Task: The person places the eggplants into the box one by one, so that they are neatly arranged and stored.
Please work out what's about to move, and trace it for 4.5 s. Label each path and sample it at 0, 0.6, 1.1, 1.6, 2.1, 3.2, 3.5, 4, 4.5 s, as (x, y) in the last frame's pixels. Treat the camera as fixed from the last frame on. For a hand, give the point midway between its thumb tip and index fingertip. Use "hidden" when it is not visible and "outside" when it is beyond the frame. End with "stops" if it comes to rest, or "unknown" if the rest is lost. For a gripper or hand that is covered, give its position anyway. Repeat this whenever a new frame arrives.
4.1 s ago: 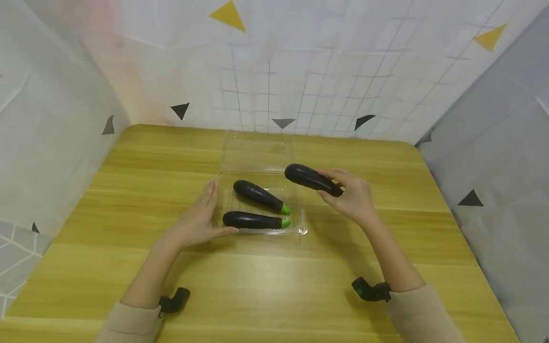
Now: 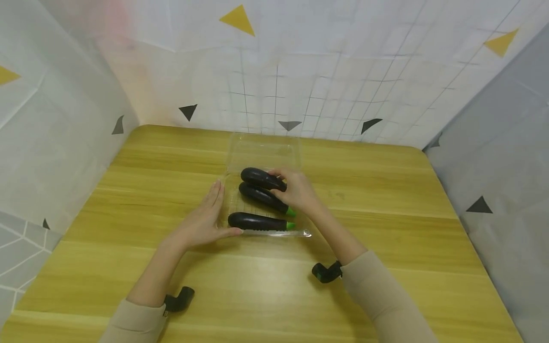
dark purple eggplant with green stem: (263, 179) (262, 184) (261, 190) (262, 192) stops
right hand: (276, 183) (274, 187) (272, 191) (273, 191) (281, 189) (293, 187) (295, 186) (300, 185) (303, 180)

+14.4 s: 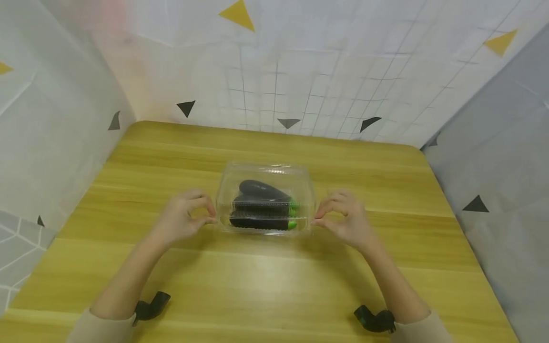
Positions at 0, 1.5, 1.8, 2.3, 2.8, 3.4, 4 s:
left hand: (220, 220) (222, 231) stops
right hand: (322, 223) (315, 237) stops

